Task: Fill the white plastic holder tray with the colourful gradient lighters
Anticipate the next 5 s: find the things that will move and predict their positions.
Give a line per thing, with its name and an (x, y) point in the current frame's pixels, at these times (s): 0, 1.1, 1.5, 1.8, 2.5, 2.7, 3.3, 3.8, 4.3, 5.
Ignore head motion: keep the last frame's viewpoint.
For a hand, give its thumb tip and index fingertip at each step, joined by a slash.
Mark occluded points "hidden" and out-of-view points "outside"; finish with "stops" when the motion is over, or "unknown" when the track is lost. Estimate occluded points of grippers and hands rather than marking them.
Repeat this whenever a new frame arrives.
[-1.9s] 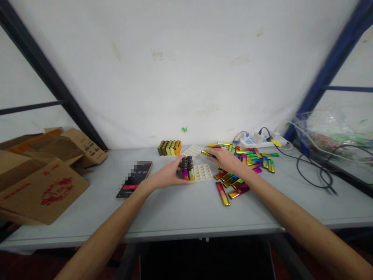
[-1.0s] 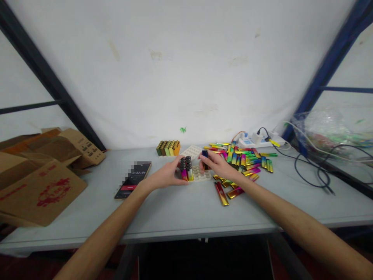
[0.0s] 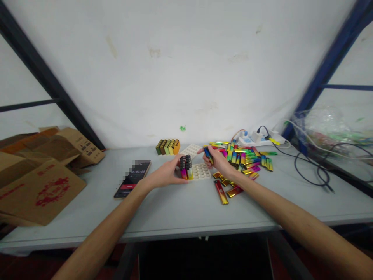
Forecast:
blue gradient lighter: (208, 154) (198, 161) stops
red gradient lighter: hidden hidden hidden hidden hidden hidden (211, 145) (209, 151) (214, 153) (212, 155)
right hand: (208, 145)/(200, 155) (198, 159)/(198, 157) (197, 164)/(196, 161) (214, 152)/(213, 152) (220, 153)/(219, 150) (219, 153)/(218, 151) (209, 148)/(211, 147) (209, 144)/(205, 152) (211, 149)/(215, 158) (208, 150)/(213, 161)

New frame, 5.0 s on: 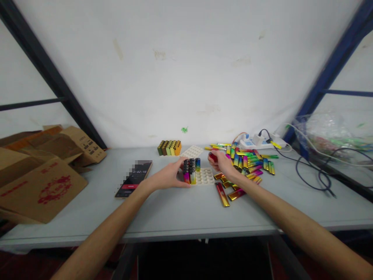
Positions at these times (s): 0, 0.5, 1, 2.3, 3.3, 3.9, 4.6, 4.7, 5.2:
red gradient lighter: (213, 157) (208, 159) (198, 166) stops
right hand: (209, 151)/(215, 162) (206, 151)/(204, 158) (199, 164)/(204, 168) (214, 154)/(219, 145) (227, 153)/(221, 150) (226, 153)/(223, 153) (213, 146)/(213, 150) (212, 145)/(211, 153) (212, 154)/(217, 161)

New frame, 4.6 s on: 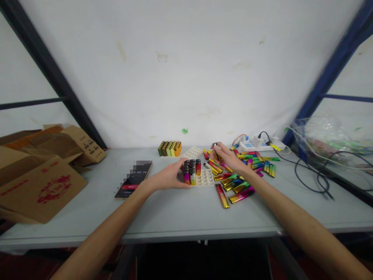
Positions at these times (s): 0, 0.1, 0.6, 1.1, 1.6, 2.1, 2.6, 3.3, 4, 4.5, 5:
gold gradient lighter: (217, 152) (213, 151) (214, 156) (211, 158) (199, 169) stops
right hand: (214, 147)/(214, 152) (213, 146)/(212, 155) (213, 155)/(218, 163) (211, 148)/(203, 159) (200, 165)/(200, 168) (196, 170)/(203, 173) (205, 159)/(213, 165) (220, 156)/(219, 156) (218, 152)/(219, 145) (217, 147)/(218, 140) (214, 147)/(212, 147)

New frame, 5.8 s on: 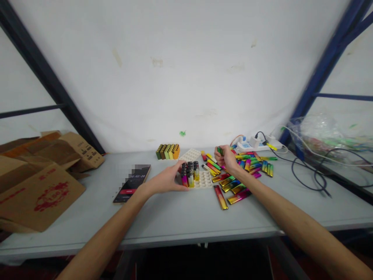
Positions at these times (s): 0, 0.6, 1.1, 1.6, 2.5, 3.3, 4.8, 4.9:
green gradient lighter: (220, 152) (207, 158) (198, 175) stops
silver-gold gradient lighter: hidden hidden hidden hidden (211, 153) (213, 156) (205, 167) (205, 170)
right hand: (218, 148)/(220, 156) (202, 157)/(204, 162) (196, 171)/(204, 175) (192, 177)/(202, 178) (214, 155)/(214, 155) (210, 149)/(209, 153) (204, 157)/(207, 163) (202, 160)/(206, 166)

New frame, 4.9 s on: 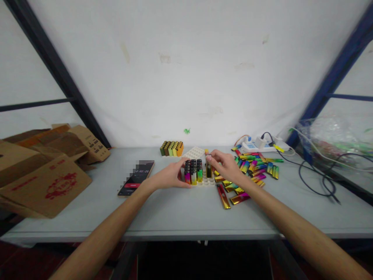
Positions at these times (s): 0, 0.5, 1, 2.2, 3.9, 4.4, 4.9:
silver-gold gradient lighter: (209, 168) (201, 176) stops
red gradient lighter: (207, 152) (207, 152) (207, 152) (214, 154) (220, 153) (221, 153) (212, 156)
right hand: (207, 158)/(210, 164) (201, 175)/(208, 177) (202, 166)/(209, 174) (217, 155)/(215, 154) (214, 149)/(220, 161) (215, 151)/(220, 160) (208, 154)/(208, 157)

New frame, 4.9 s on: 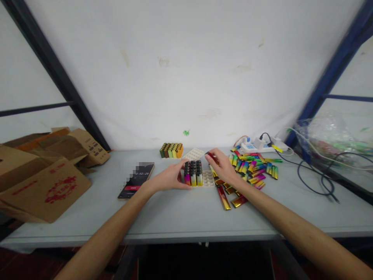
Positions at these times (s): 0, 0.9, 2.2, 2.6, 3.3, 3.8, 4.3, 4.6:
red gradient lighter: (211, 157) (204, 167) stops
green gradient lighter: hidden hidden (222, 159) (221, 150) (218, 150) (221, 154) (223, 154) (220, 153)
right hand: (207, 156)/(207, 159) (202, 164)/(204, 167) (219, 165)/(220, 162) (219, 150)/(218, 151) (214, 151)/(216, 158) (211, 152)/(222, 162) (215, 153)/(223, 162) (212, 151)/(215, 159)

